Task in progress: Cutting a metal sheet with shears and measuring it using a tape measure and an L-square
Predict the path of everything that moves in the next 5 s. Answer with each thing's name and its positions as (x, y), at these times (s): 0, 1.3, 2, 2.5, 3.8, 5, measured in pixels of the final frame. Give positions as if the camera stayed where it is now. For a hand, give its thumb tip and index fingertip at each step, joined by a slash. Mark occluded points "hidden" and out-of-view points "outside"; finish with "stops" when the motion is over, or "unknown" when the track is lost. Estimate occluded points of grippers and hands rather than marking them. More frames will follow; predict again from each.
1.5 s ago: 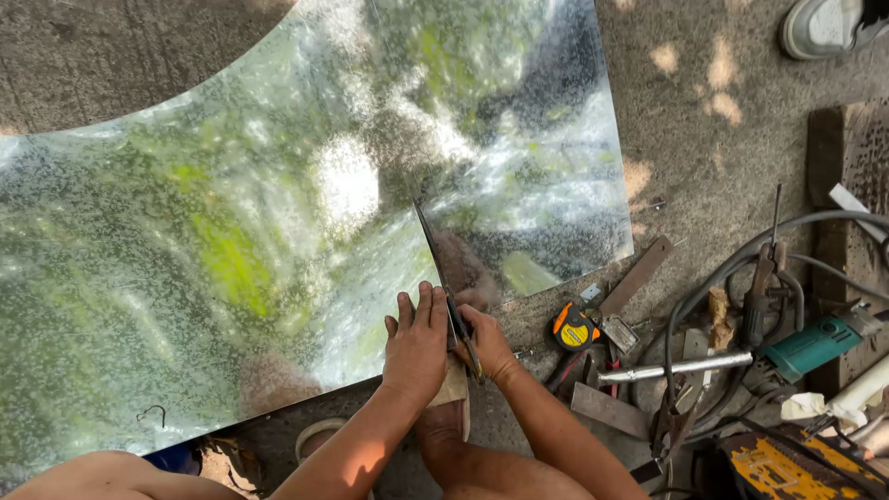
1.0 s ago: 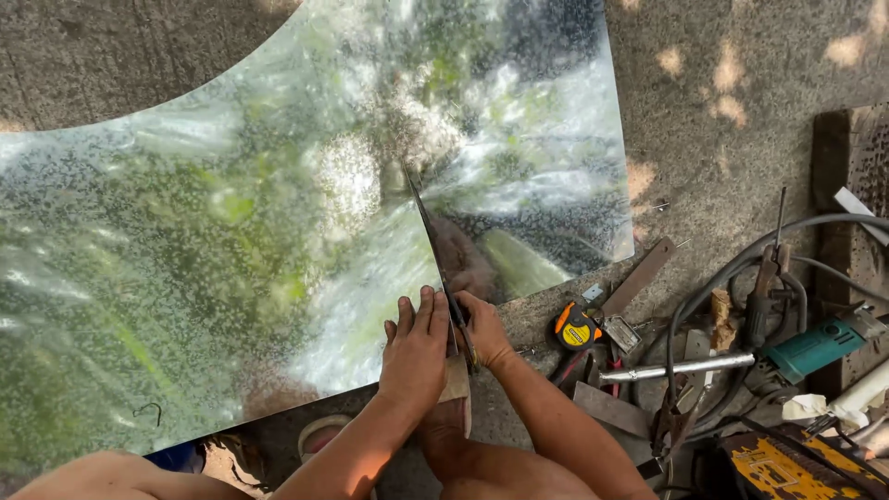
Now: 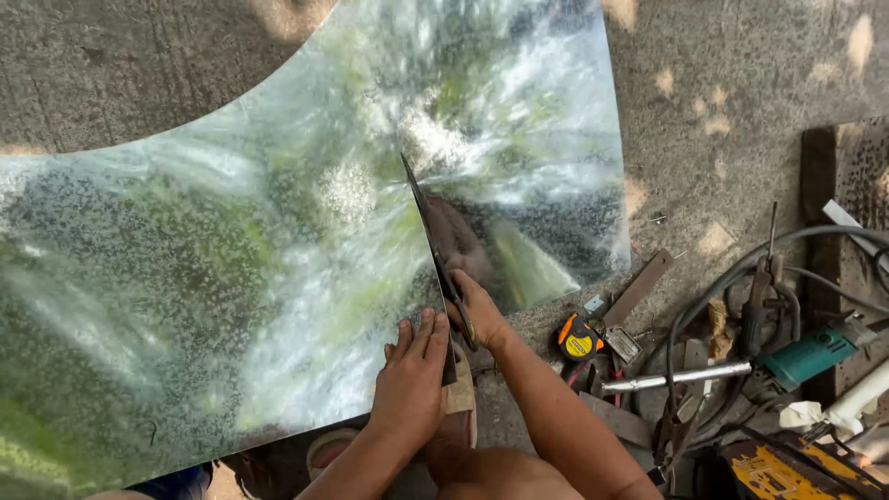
large dark metal shears: (450, 289) (437, 253) (442, 237) (421, 218) (407, 181) (482, 402)
smaller, roughly rectangular galvanized sheet: (514, 146) (514, 146) (514, 146) (514, 146) (514, 146) (557, 131)
large galvanized sheet with curved cutout: (208, 299) (213, 306) (200, 314) (183, 334) (178, 325) (195, 263)
left hand: (438, 382)/(440, 317) (434, 403)/(440, 335) (431, 426)/(449, 353) (443, 425)/(443, 359) (448, 424)/(444, 383) (446, 186)/(431, 192)
right hand: (440, 301)/(443, 280) (433, 261)/(433, 250) (439, 246)/(437, 230) (418, 230)/(417, 218) (410, 188)/(400, 181) (483, 463)/(497, 441)

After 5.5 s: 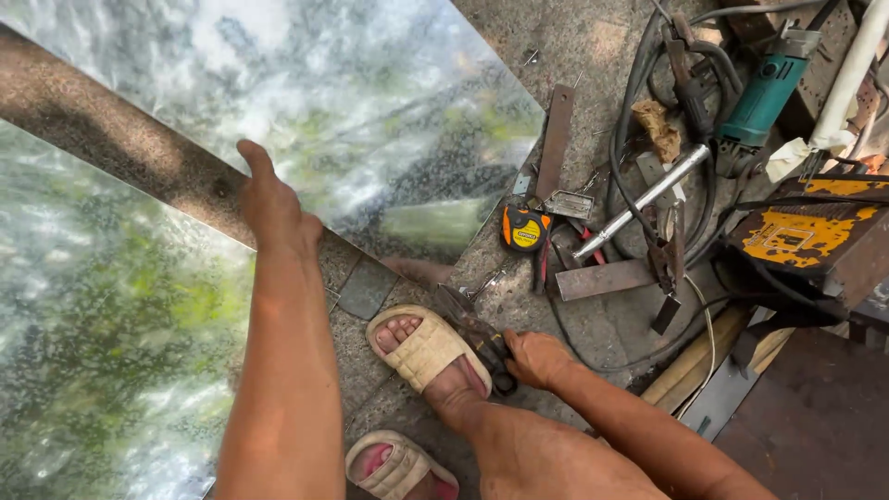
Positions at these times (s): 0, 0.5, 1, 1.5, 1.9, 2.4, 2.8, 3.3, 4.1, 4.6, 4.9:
large dark metal shears: (481, 340) (478, 322) stops
smaller, roughly rectangular galvanized sheet: (313, 97) (177, 140) (143, 258) (111, 259) stops
orange, black and teal tape measure: (524, 229) (524, 229) (511, 226) (499, 223) (509, 224) (319, 303) (235, 347) (283, 325) (322, 334) (334, 327) (334, 327)
large steel L-square: (367, 289) (367, 289) (367, 289) (367, 289) (367, 289) (367, 289) (367, 289) (403, 116) (526, 129) (507, 126) (502, 124)
thin dark scribing nail: hidden hidden hidden hidden hidden hidden hidden (420, 164) (400, 205) hidden hidden
left hand: (240, 152)/(266, 174) (191, 296)/(218, 284) (245, 324)/(275, 326) (337, 304)/(352, 311) (367, 301)/(374, 312) (334, 279)/(314, 259) (257, 344)/(192, 321) (304, 326)/(253, 284) (345, 331)/(317, 324) (414, 279)/(390, 234) (407, 229)/(395, 211)
right hand: (509, 361)/(516, 345) (479, 294)/(483, 268) (463, 188)/(468, 184) (491, 237)/(498, 229) (508, 248)/(503, 201) (486, 287)/(487, 278) (499, 247)/(496, 244) (417, 168)/(412, 123) (412, 218)/(419, 188) (477, 222)/(478, 187) (465, 201)/(482, 196)

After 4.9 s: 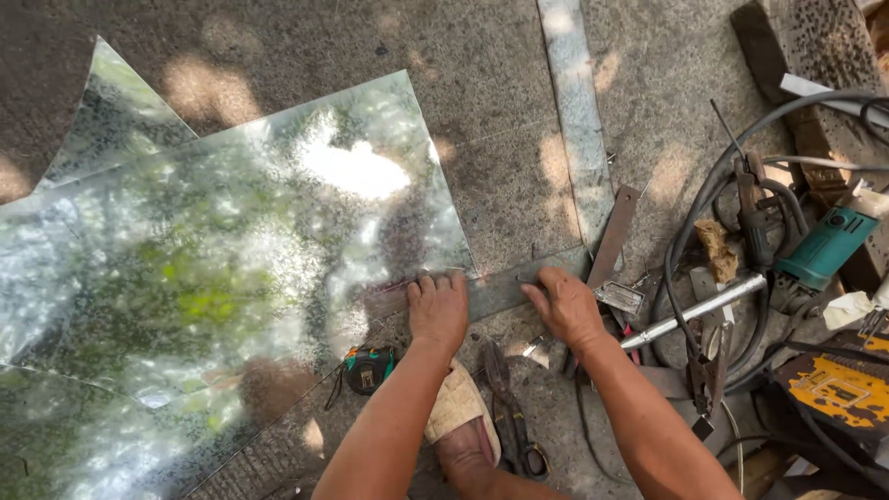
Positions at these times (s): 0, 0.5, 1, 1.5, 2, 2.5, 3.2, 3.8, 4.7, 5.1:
large steel L-square: (597, 254) (501, 194) (437, 115) (380, 82) (374, 69) (363, 71) (382, 80) (377, 72) (393, 70) (378, 76)
thin dark scribing nail: hidden hidden hidden hidden hidden hidden (447, 114) (454, 113) (474, 112) (452, 103)
left hand: (457, 296)/(451, 276) (317, 264)/(327, 258) (268, 240)/(269, 194) (350, 289)/(341, 238) (364, 275)/(345, 218) (209, 157)/(166, 127) (157, 172)/(110, 137) (143, 171)/(108, 141) (156, 178)/(114, 140) (128, 177)/(87, 143)
right hand: (522, 290)/(538, 289) (582, 317)/(581, 322) (530, 417)/(534, 416) (536, 320)/(568, 279) (480, 350)/(509, 332) (484, 355)/(512, 342) (422, 136)/(459, 140) (416, 126)/(452, 142) (441, 130)/(472, 142) (419, 124)/(458, 137)

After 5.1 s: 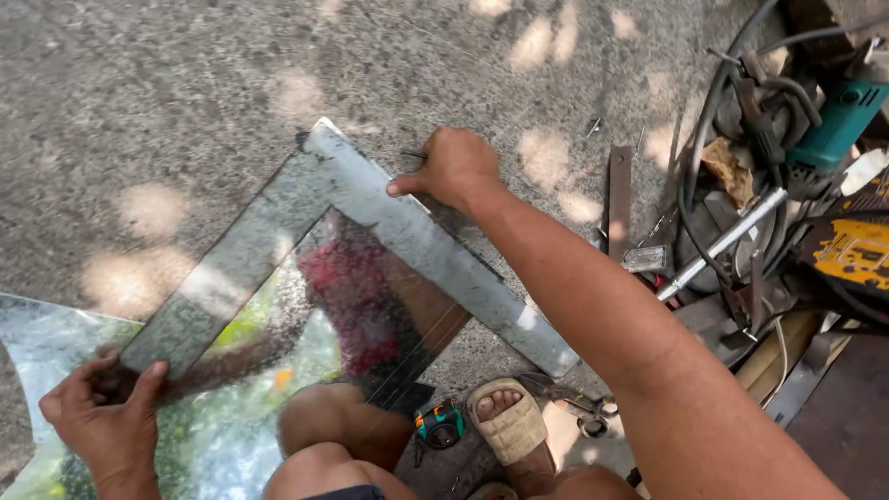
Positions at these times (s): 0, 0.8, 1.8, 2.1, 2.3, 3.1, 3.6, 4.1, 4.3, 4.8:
large steel L-square: (328, 167) (330, 165) (331, 166) (323, 168) (320, 166) (339, 181) (347, 180) (350, 176) (357, 178) (344, 179)
thin dark scribing nail: (414, 154) (416, 152) (416, 154) (409, 154) (409, 151) (439, 157) (445, 164) (441, 165) (439, 166) (423, 171)
left hand: (157, 369)/(106, 365) (167, 358)/(121, 353) (172, 363)/(126, 359) (168, 369)/(120, 369) (166, 368)/(124, 368) (202, 369)/(151, 368) (206, 365)/(158, 361) (210, 362)/(163, 359) (203, 368)/(153, 360) (182, 369)/(139, 361)
right hand: (391, 193)/(435, 184) (393, 193)/(439, 184) (396, 192)/(433, 182) (390, 193)/(432, 180) (391, 188)/(431, 180) (422, 193)/(451, 181) (429, 199)/(457, 190) (422, 195)/(450, 189) (419, 204)/(455, 196) (403, 213)/(441, 199)

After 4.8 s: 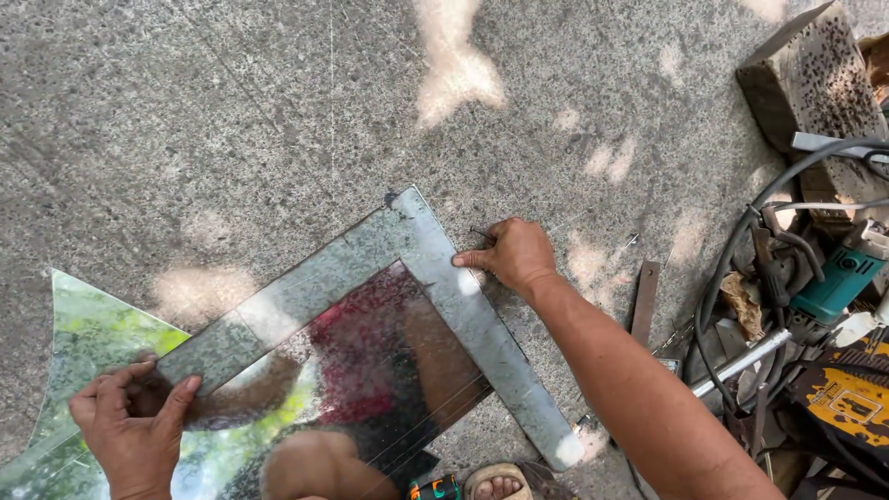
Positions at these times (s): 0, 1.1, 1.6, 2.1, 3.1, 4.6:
large steel L-square: (406, 225) (393, 209) (392, 214) (385, 204) (386, 198) (395, 231)
thin dark scribing nail: (481, 232) (470, 223) (526, 219) (539, 283) hidden (534, 249)
left hand: (192, 385)/(150, 369) (477, 319)/(426, 234) (466, 315)/(424, 235) (466, 314)/(417, 225) (458, 288)/(419, 219) (430, 277)/(406, 222)
right hand: (456, 267)/(490, 261) (445, 251)/(479, 243) (534, 229)/(529, 224) (543, 292)/(531, 294) (513, 342)/(529, 320) (539, 254)/(528, 250)

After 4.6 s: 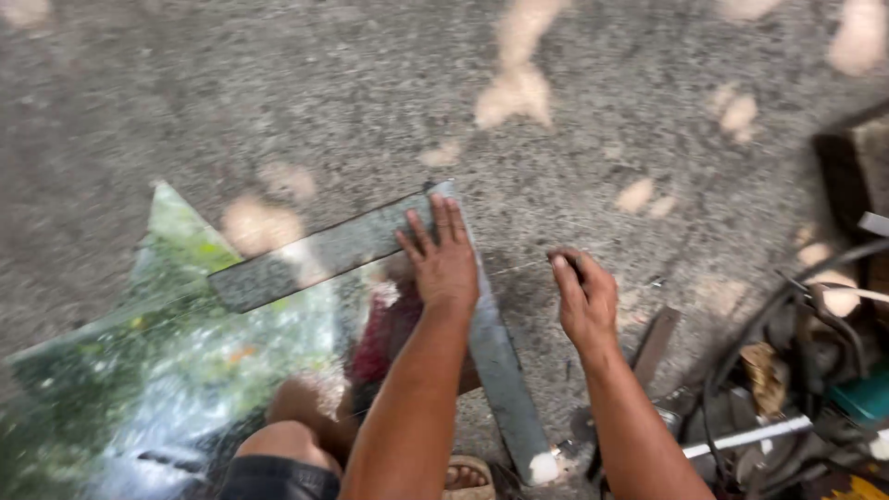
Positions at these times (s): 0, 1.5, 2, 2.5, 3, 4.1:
large steel L-square: (438, 211) (433, 202) (435, 203) (431, 197) (429, 198) (431, 191)
thin dark scribing nail: (554, 257) (462, 182) (474, 220) (484, 254) (494, 284) (520, 354)
left hand: (456, 262)/(450, 205) (467, 287)/(443, 200) (470, 289)/(444, 198) (470, 282)/(443, 192) (475, 331)/(469, 275) (491, 346)/(471, 272)
right hand: (557, 262)/(548, 258) (471, 190)/(462, 180) (464, 196)/(461, 198) (500, 300)/(502, 304) (504, 293)/(499, 288) (528, 369)/(524, 366)

